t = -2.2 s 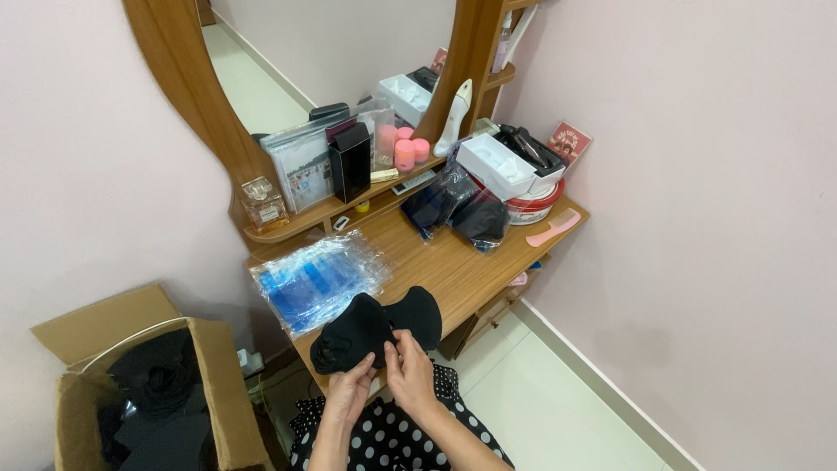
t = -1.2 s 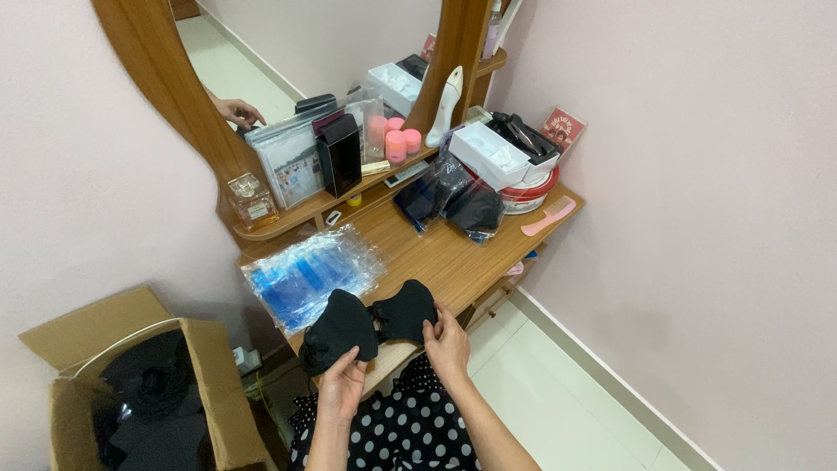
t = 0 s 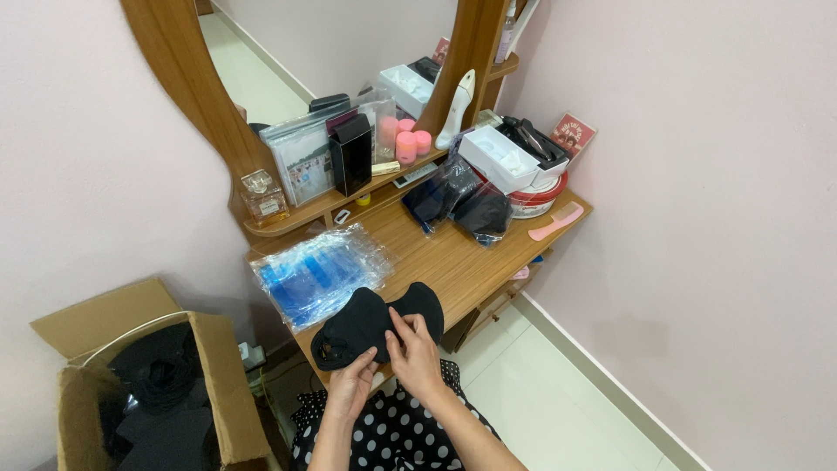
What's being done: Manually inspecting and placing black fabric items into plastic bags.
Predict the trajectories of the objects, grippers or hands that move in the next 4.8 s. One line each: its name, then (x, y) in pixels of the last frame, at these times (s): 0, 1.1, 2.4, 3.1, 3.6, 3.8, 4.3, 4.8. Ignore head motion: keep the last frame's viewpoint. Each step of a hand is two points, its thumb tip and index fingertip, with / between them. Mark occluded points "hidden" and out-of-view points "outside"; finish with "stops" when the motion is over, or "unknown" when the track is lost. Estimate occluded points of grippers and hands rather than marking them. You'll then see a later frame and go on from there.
black fabric mask: hidden (380, 321) (412, 314) (420, 309) (420, 309) (420, 309) (420, 309) hidden
black fabric mask: hidden hidden hidden hidden (363, 320) (365, 319) (364, 329) (407, 314)
left hand: (374, 351)/(369, 340) (369, 351)/(359, 331) (369, 352)/(361, 336) (372, 352)/(366, 337) (371, 351)/(366, 341) (373, 353)/(366, 341) (369, 353)/(361, 330) (359, 353)/(350, 336)
right hand: (388, 333)/(390, 306) (404, 328)/(397, 322) (432, 326)/(435, 305) (393, 330)/(390, 308) (380, 340)/(381, 335) (380, 343)/(378, 334) (397, 346)/(381, 340) (428, 320)/(433, 301)

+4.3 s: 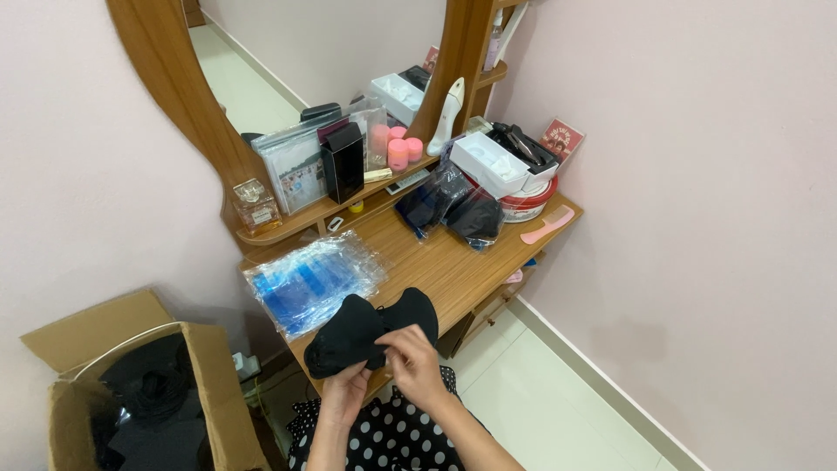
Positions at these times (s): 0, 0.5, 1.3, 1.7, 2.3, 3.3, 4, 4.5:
black fabric mask: (358, 334) (401, 318) (405, 319) (407, 318) (413, 312) hidden hidden hidden
black fabric mask: hidden hidden hidden hidden hidden (391, 309) (404, 319) (406, 319)
left hand: (364, 358)/(356, 335) (354, 359)/(345, 341) (360, 359)/(355, 347) (368, 358)/(361, 352) (368, 358)/(360, 345) (355, 360)/(350, 354) (359, 358)/(354, 346) (365, 359)/(358, 354)
right hand: (392, 350)/(375, 344) (422, 324)/(427, 305) (425, 329)/(434, 308) (422, 330)/(432, 309) (385, 341)/(384, 314) (412, 320)/(414, 309) (423, 331)/(427, 311) (421, 328)/(428, 310)

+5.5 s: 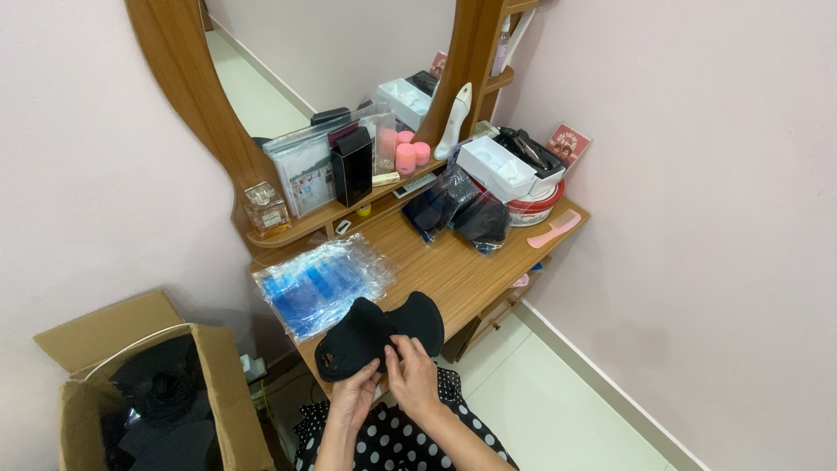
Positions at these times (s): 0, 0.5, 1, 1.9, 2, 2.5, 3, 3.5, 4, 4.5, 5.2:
black fabric mask: (366, 328) (387, 327) (411, 323) (417, 319) (417, 319) (417, 319) (417, 319) hidden hidden hidden hidden
black fabric mask: hidden hidden hidden hidden hidden (366, 328) (368, 329) (406, 317) (412, 322) (418, 320) (418, 320)
left hand: (376, 363)/(370, 350) (365, 362)/(358, 350) (363, 363)/(356, 348) (373, 363)/(365, 352) (375, 364)/(368, 356) (374, 364)/(371, 359) (377, 366)/(370, 351) (360, 362)/(353, 355) (364, 364)/(360, 357) (368, 359)/(363, 343) (375, 359)/(370, 349)
right hand: (388, 348)/(387, 343) (413, 329)/(414, 321) (431, 332)/(437, 313) (423, 331)/(422, 314) (412, 333)/(406, 319) (383, 351)/(380, 333) (387, 351)/(384, 343) (426, 323)/(433, 311) (428, 334)/(430, 315) (427, 333)/(431, 314) (383, 343)/(385, 314)

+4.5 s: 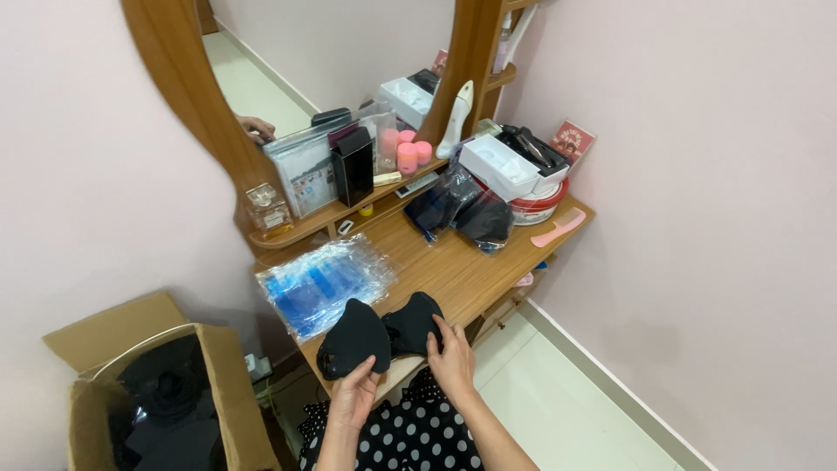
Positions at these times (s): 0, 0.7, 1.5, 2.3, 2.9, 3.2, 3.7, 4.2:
black fabric mask: hidden hidden (374, 348) (413, 328) stops
right hand: (431, 333)/(435, 314) (386, 344)/(387, 315) (394, 343)/(387, 338) (433, 326)/(443, 303) (419, 333)/(426, 309) (421, 334)/(429, 310) (385, 349)/(388, 319) (387, 351)/(385, 345)

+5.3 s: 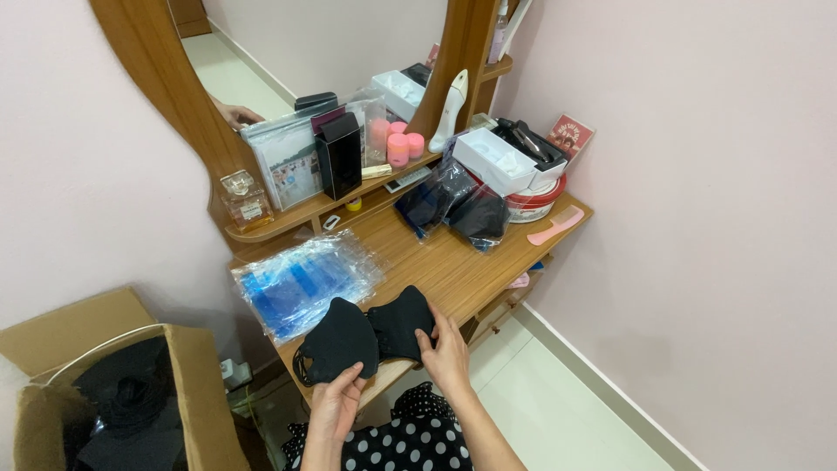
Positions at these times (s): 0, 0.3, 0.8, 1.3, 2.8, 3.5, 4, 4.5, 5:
black fabric mask: hidden hidden hidden (348, 331) (400, 323) (403, 323) (403, 323) (403, 323) hidden
black fabric mask: hidden hidden hidden hidden hidden hidden (344, 336) (342, 345) (397, 324)
left hand: (359, 366)/(357, 363) (360, 365)/(358, 353) (364, 364)/(359, 354) (361, 365)/(363, 360) (353, 365)/(348, 356) (359, 364)/(356, 355) (360, 369)/(361, 366) (359, 369)/(349, 348) (347, 366)/(339, 340)
right hand: (418, 330)/(429, 302) (418, 330)/(425, 307) (381, 339)/(379, 320) (366, 353)/(363, 334) (422, 334)/(426, 312) (408, 331)/(412, 311) (362, 361)/(360, 354) (373, 357)/(365, 352) (422, 328)/(431, 308)

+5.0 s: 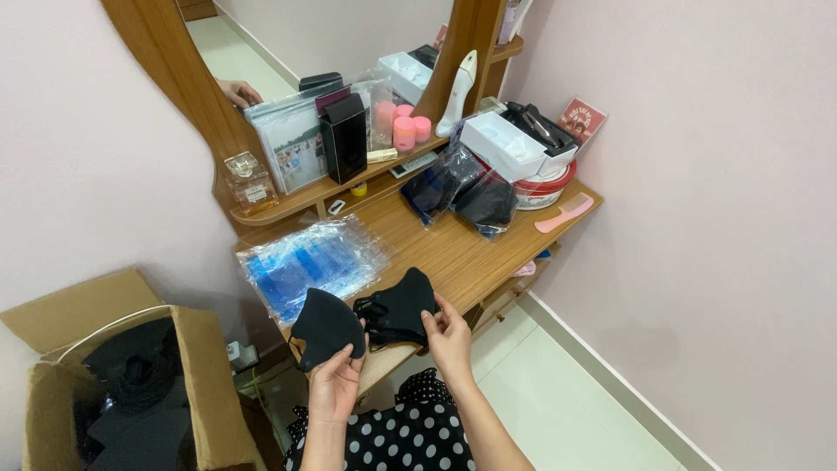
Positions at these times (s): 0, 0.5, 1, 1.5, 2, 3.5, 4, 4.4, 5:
stack of black fabric masks: (326, 328) (333, 327) (342, 325) (345, 325) (336, 329) (335, 327) (341, 324) (337, 333) (398, 309)
black fabric mask: hidden hidden hidden hidden (351, 316) (399, 308) (407, 304) (407, 304) hidden
left hand: (350, 348)/(343, 322) (357, 347)/(355, 325) (365, 350)/(362, 343) (369, 349)/(364, 333) (368, 352)/(368, 344) (359, 348)/(354, 327) (365, 348)/(359, 324) (365, 350)/(352, 317) (351, 349)/(335, 324)
right hand: (425, 312)/(434, 293) (424, 319)/(426, 299) (423, 318)/(425, 301) (383, 335)/(380, 318) (375, 342)/(371, 336) (426, 324)/(423, 307) (388, 334)/(389, 319) (369, 341)/(362, 331) (420, 314)/(440, 294)

